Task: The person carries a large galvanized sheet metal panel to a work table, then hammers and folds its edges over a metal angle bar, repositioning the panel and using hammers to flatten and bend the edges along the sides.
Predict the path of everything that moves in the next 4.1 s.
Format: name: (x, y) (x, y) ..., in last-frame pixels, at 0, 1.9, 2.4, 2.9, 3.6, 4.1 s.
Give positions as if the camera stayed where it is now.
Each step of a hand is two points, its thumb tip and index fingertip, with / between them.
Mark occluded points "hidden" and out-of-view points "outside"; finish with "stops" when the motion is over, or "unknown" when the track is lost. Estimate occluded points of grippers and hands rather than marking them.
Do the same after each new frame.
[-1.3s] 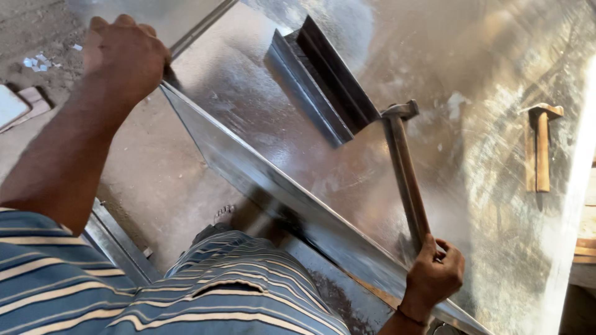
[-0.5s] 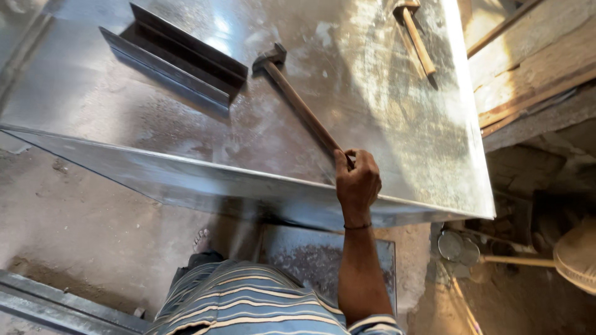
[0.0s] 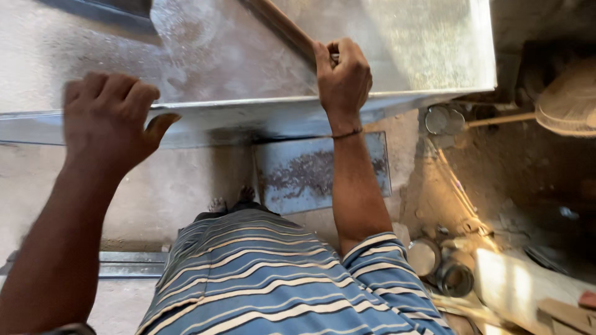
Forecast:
long wooden-handled hammer: (284, 26) hidden hidden outside outside outside

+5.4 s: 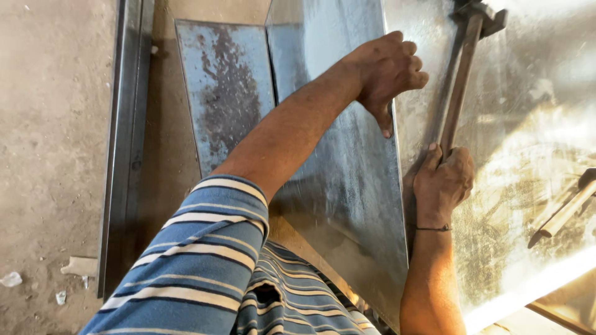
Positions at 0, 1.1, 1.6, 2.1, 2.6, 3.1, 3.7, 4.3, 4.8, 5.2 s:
long wooden-handled hammer: (461, 82) hidden hidden hidden (455, 93) (459, 83) (459, 83) (437, 100) (456, 112) (491, 157)
rusty blue metal box: (226, 93) (221, 89) (225, 97) (234, 18) stops
left hand: (384, 137)/(411, 78) (195, 73)/(188, 77) (192, 61)/(189, 70) (153, 108)/(136, 113) (97, 82)/(91, 85) (139, 68)/(137, 67) (273, 20)/(288, 5) outside outside outside

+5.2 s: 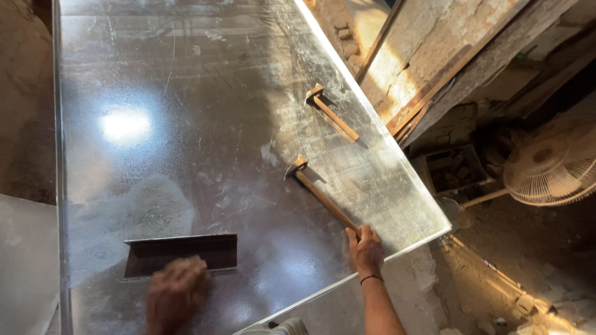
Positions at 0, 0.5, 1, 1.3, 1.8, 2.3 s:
long wooden-handled hammer: (326, 200) (311, 217) (338, 236) (402, 312) outside outside
dark steel channel piece: (182, 254) (190, 255) (286, 269) (362, 267) (408, 246) (403, 249)
left hand: (209, 278)/(201, 263) (181, 243)/(174, 223) (276, 302)/(270, 275) (360, 293)/(354, 258) (429, 255)/(419, 242) (429, 257)/(419, 245)
right hand: (348, 230)/(359, 232) (323, 253)/(332, 254) (329, 284)/(326, 291) outside outside outside

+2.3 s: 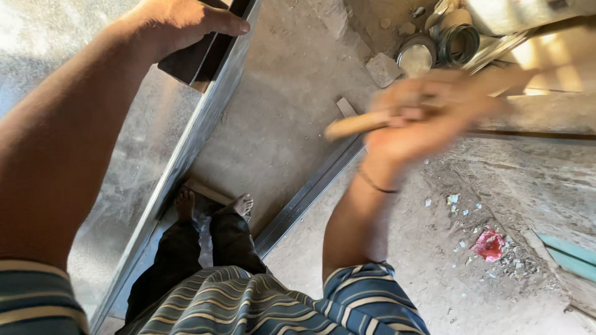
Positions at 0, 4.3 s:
long wooden-handled hammer: (456, 100) (240, 259)
right hand: (459, 112)/(406, 96) (221, 283)/(217, 288)

